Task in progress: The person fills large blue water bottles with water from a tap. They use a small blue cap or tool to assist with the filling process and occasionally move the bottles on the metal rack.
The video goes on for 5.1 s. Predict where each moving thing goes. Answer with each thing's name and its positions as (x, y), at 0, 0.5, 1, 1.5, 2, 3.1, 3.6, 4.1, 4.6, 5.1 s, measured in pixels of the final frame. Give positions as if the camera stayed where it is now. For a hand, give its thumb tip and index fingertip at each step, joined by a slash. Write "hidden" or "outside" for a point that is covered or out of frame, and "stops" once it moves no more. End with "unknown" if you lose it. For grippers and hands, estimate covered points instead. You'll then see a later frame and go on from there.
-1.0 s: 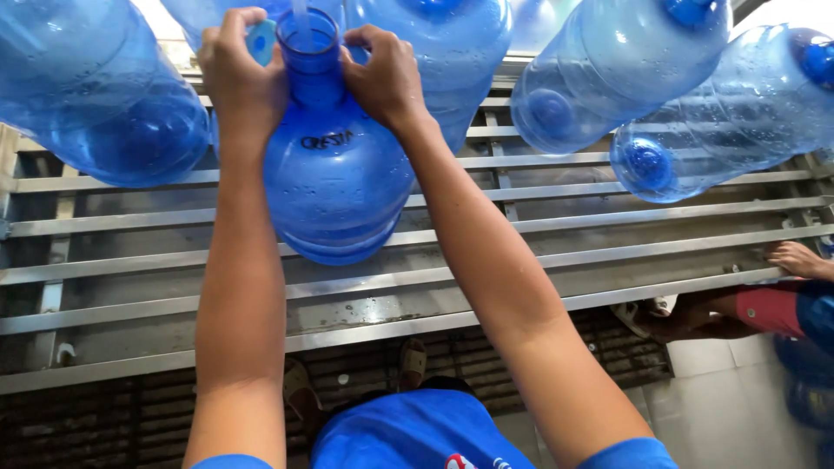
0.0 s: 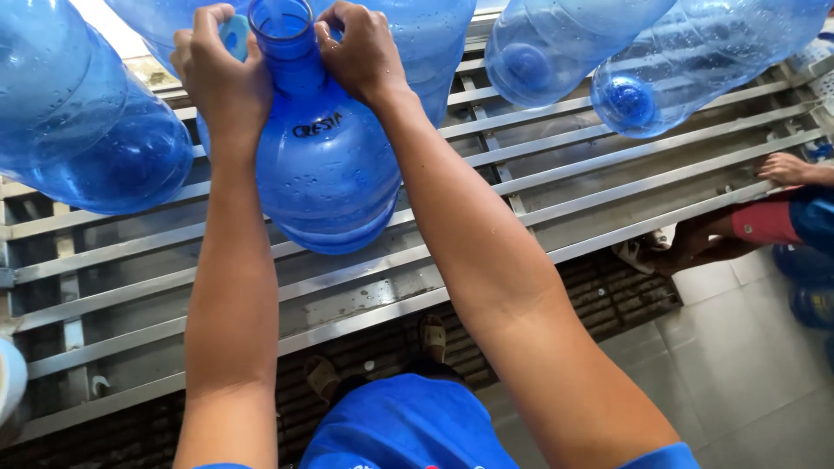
small light blue cap: (235, 36) (235, 34) (255, 30) (272, 27) (284, 31) (273, 24) (312, 19) hidden hidden hidden
left hand: (250, 34)/(224, 11) (252, 31)/(227, 6) (275, 25)/(235, 9) (292, 24)/(251, 3) (301, 31)/(265, 3) (294, 30)/outside (330, 25)/outside (360, 3)/outside (358, 11)/(347, 7) (358, 8)/(350, 6)
right hand: (319, 22)/(323, 20) (320, 20)/(326, 20) (338, 19)/(340, 23) (353, 22)/(362, 26) (357, 20)/(374, 27) (339, 30)/(350, 11) (350, 36)/outside (367, 45)/outside (361, 38)/outside (358, 38)/outside

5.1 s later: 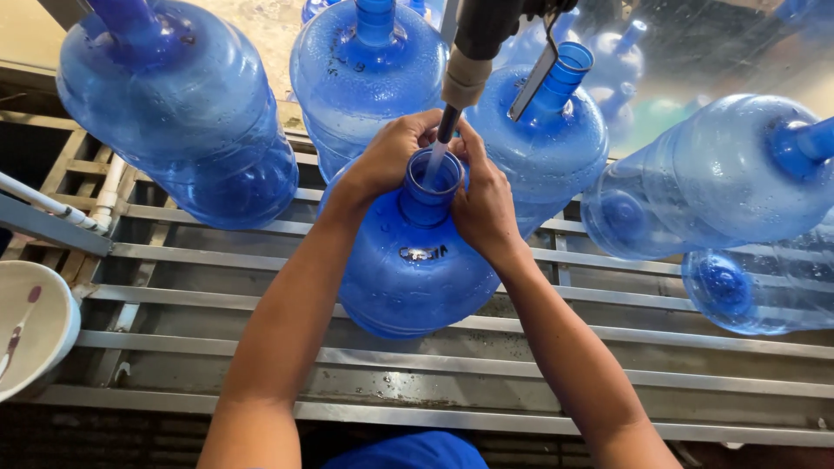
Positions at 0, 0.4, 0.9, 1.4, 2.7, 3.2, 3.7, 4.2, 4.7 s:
right hand: (452, 170)/(462, 114) (452, 174)/(461, 116) (449, 177)/(459, 120) (446, 172)/(453, 124) (449, 171)/(458, 126) (446, 174)/(449, 146) (444, 177)/(444, 159) stops

